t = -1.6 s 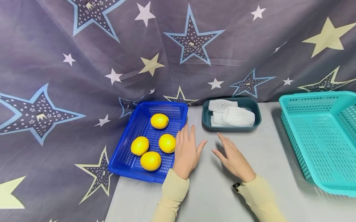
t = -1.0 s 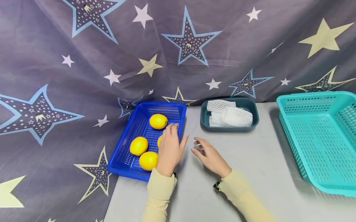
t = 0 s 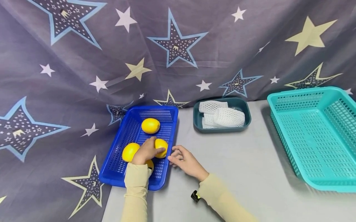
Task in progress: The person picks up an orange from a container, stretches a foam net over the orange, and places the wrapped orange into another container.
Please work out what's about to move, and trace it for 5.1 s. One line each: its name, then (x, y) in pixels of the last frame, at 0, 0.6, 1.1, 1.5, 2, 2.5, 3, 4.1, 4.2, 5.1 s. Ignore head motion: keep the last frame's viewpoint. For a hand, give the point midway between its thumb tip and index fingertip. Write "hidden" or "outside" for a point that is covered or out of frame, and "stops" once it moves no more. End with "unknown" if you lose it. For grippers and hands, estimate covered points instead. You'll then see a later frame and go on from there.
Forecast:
yellow orange: (160, 148) (160, 148) (160, 148) (157, 140) (160, 137) (171, 140) (184, 146) (206, 146) (207, 147) (212, 150)
left hand: (156, 142) (158, 143) (156, 143) (153, 136) (157, 133) (170, 137) (183, 144) (200, 146) (202, 146) (207, 149)
right hand: (165, 152) (164, 154) (164, 156) (164, 157) (164, 158) (177, 146) (181, 142) (203, 142) (204, 143) (206, 146)

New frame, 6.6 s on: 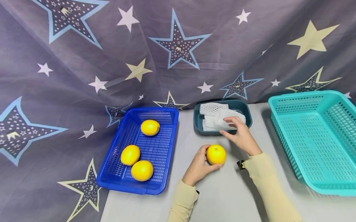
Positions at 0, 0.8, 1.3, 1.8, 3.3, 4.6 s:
white foam net: (230, 118) (230, 114) (230, 113) (234, 111) (216, 135) (210, 144)
left hand: (212, 154) (213, 155) (213, 155) (213, 155) (210, 139) (211, 147)
right hand: (217, 125) (226, 115) (227, 117) (232, 116) (220, 135) (218, 134)

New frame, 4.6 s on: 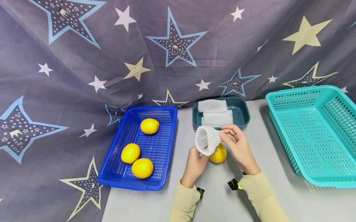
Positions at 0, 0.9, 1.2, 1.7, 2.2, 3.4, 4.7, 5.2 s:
yellow orange: (217, 154) (217, 154) (217, 154) (217, 154) (217, 154) (216, 152) (223, 144) (235, 141)
white foam net: (207, 140) (216, 143) (216, 145) (216, 148) (217, 150) (216, 151) (223, 143) (236, 141)
left hand: (210, 144) (199, 140) (201, 141) (202, 145) (201, 149) (208, 151) (213, 144) (225, 141)
right hand: (216, 130) (216, 138) (218, 137) (220, 140) (222, 144) (215, 150) (219, 143) (232, 139)

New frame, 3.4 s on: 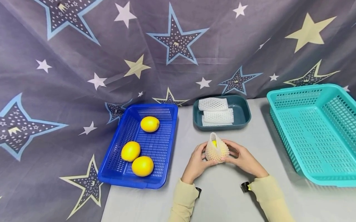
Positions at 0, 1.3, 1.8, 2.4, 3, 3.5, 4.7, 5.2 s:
yellow orange: (217, 151) (224, 142) (237, 140) (264, 136) (288, 135) (308, 130) (297, 112) (290, 113)
white foam net: (216, 149) (224, 142) (237, 140) (264, 136) (288, 135) (308, 130) (296, 112) (290, 113)
left hand: (208, 150) (214, 143) (225, 140) (249, 137) (268, 136) (283, 146) (288, 150) (287, 149)
right hand: (216, 149) (219, 141) (233, 138) (261, 134) (286, 134) (306, 127) (296, 110) (291, 111)

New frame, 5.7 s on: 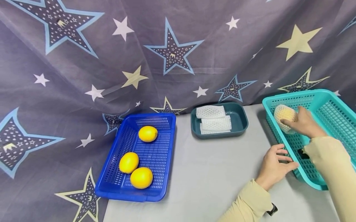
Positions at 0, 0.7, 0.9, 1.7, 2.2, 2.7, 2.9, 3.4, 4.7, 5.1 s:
yellow orange: (286, 118) (302, 117) stops
white foam net: (286, 118) (303, 117) stops
left hand: (285, 153) (267, 150) (256, 150) (216, 156) (199, 146) (182, 128) (174, 122) (154, 116) (147, 132) (145, 130)
right hand: (285, 112) (269, 117) (258, 126) (235, 152) (215, 156) (197, 159) (190, 158) (174, 159) (164, 165) (164, 165)

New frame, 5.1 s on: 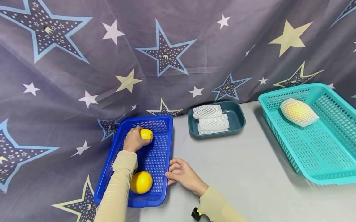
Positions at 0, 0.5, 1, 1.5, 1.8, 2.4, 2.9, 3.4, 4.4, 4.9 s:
yellow orange: (145, 135) (143, 130) (152, 135) (165, 150) (170, 155) (181, 158) (195, 159) (209, 160) (215, 162) (215, 164)
left hand: (142, 133) (139, 128) (151, 131) (163, 147) (168, 151) (178, 154) (190, 155) (203, 156) (208, 159) (209, 161)
right hand: (163, 169) (162, 169) (162, 169) (166, 164) (170, 159) (180, 158) (193, 158) (206, 159) (212, 162) (212, 163)

